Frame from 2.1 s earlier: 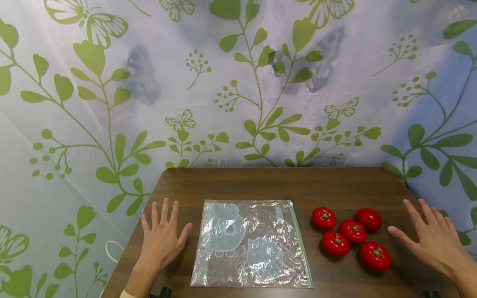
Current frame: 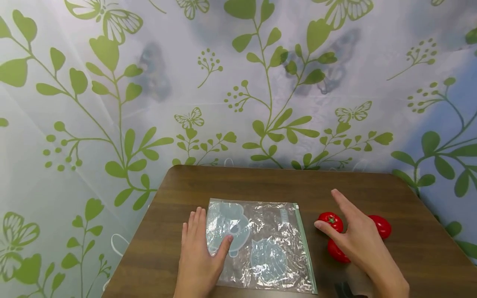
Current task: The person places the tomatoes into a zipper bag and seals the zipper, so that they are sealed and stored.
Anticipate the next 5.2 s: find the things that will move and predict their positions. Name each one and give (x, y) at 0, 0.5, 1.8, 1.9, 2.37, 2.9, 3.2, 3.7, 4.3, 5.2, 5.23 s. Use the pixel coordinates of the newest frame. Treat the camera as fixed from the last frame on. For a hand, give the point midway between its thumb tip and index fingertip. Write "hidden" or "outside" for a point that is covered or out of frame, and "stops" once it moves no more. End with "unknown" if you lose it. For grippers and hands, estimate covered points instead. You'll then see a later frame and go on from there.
clear zipper bag with green seal: (256, 245) (256, 245) (253, 240) (253, 240) (250, 241) (248, 241) (246, 242) (246, 241) (243, 241) (241, 237) (241, 237)
left hand: (221, 224) (241, 236) (249, 251) (247, 249) (242, 247) (241, 247) (240, 246) (238, 246) (237, 239) (285, 251) (287, 252)
right hand: (328, 208) (312, 210) (308, 220) (307, 220) (304, 225) (295, 223) (292, 223) stops

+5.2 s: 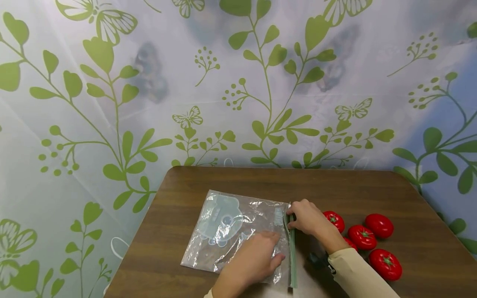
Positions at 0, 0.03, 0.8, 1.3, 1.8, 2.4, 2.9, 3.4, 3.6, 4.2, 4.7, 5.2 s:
clear zipper bag with green seal: (241, 238) (241, 238) (240, 238) (240, 237) (240, 235) (239, 234) (239, 232) (239, 231) (239, 231) (241, 231) (239, 229) (236, 227)
left hand: (285, 252) (286, 253) (303, 263) (295, 256) (291, 262) (284, 261) (284, 256) (283, 252) (283, 244) (282, 239) (279, 236) (276, 234)
right hand: (290, 223) (290, 223) (290, 223) (290, 224) (290, 224) (290, 223) (290, 222) (289, 222) (288, 221) (295, 222) (326, 226) (366, 237)

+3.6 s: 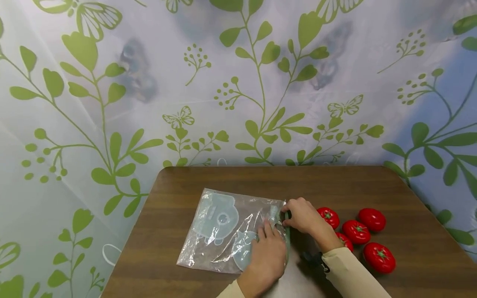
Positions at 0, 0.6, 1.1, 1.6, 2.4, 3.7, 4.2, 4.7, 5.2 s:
clear zipper bag with green seal: (236, 233) (238, 232) (236, 230) (233, 229) (225, 230) (218, 230) stops
round red tomato with green stem: (379, 257) (379, 257) (379, 257) (379, 257) (379, 257) (386, 255) (374, 243) (340, 226) (307, 216)
left hand: (281, 243) (280, 238) (276, 236) (273, 233) (265, 236) (259, 235) (257, 235) (257, 234) (256, 230)
right hand: (285, 220) (292, 221) (323, 224) (362, 233) (396, 250) (394, 255) (384, 242) (349, 227) (315, 217)

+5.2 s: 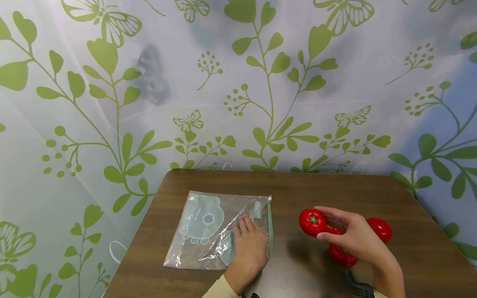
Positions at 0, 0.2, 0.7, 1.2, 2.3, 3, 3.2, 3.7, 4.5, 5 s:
round red tomato with green stem: (312, 222) (299, 223) (276, 224) (264, 224) hidden hidden (236, 227) stops
left hand: (261, 234) (261, 233) (263, 232) (263, 230) (264, 227) (262, 224) (263, 226) stops
right hand: (320, 223) (306, 224) (282, 225) (268, 226) (262, 225) unknown

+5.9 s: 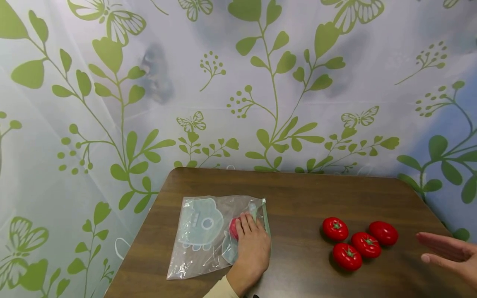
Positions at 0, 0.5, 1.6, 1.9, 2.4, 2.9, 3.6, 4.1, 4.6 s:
oval red tomato: (383, 233) (383, 233) (386, 233) (394, 237) (394, 239) (363, 240) (318, 233) (291, 224) (275, 225)
right hand: (423, 242) (414, 236) (399, 232) (407, 235) (405, 238) (373, 238) (325, 231) (299, 223) (281, 223)

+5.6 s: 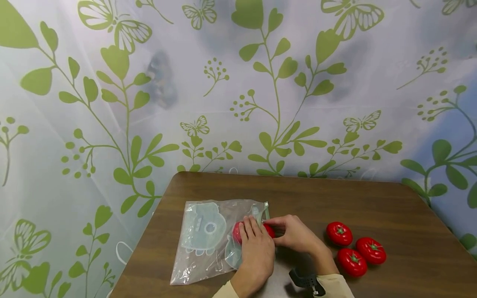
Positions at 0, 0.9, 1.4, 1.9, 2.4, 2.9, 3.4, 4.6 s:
round red tomato with green stem: (240, 233) (236, 234) (229, 233) stops
oval red tomato: (267, 232) (251, 235) (243, 237) stops
right hand: (269, 233) (267, 238) (262, 238) (278, 231) (302, 222) (329, 227) (365, 236) (406, 252)

